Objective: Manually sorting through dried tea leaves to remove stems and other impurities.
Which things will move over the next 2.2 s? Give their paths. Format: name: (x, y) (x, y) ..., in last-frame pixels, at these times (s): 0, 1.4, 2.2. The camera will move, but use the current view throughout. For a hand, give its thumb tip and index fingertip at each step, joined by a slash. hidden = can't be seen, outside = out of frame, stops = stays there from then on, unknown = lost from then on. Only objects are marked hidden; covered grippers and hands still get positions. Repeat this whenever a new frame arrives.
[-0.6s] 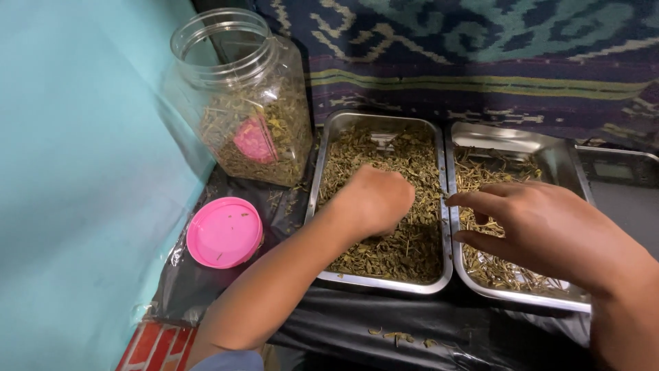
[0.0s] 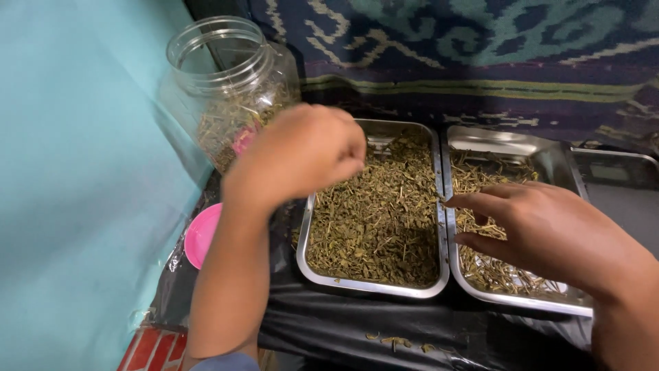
left hand: (356, 155)/(357, 172) (383, 168)/(383, 150) (369, 184)/(366, 191)

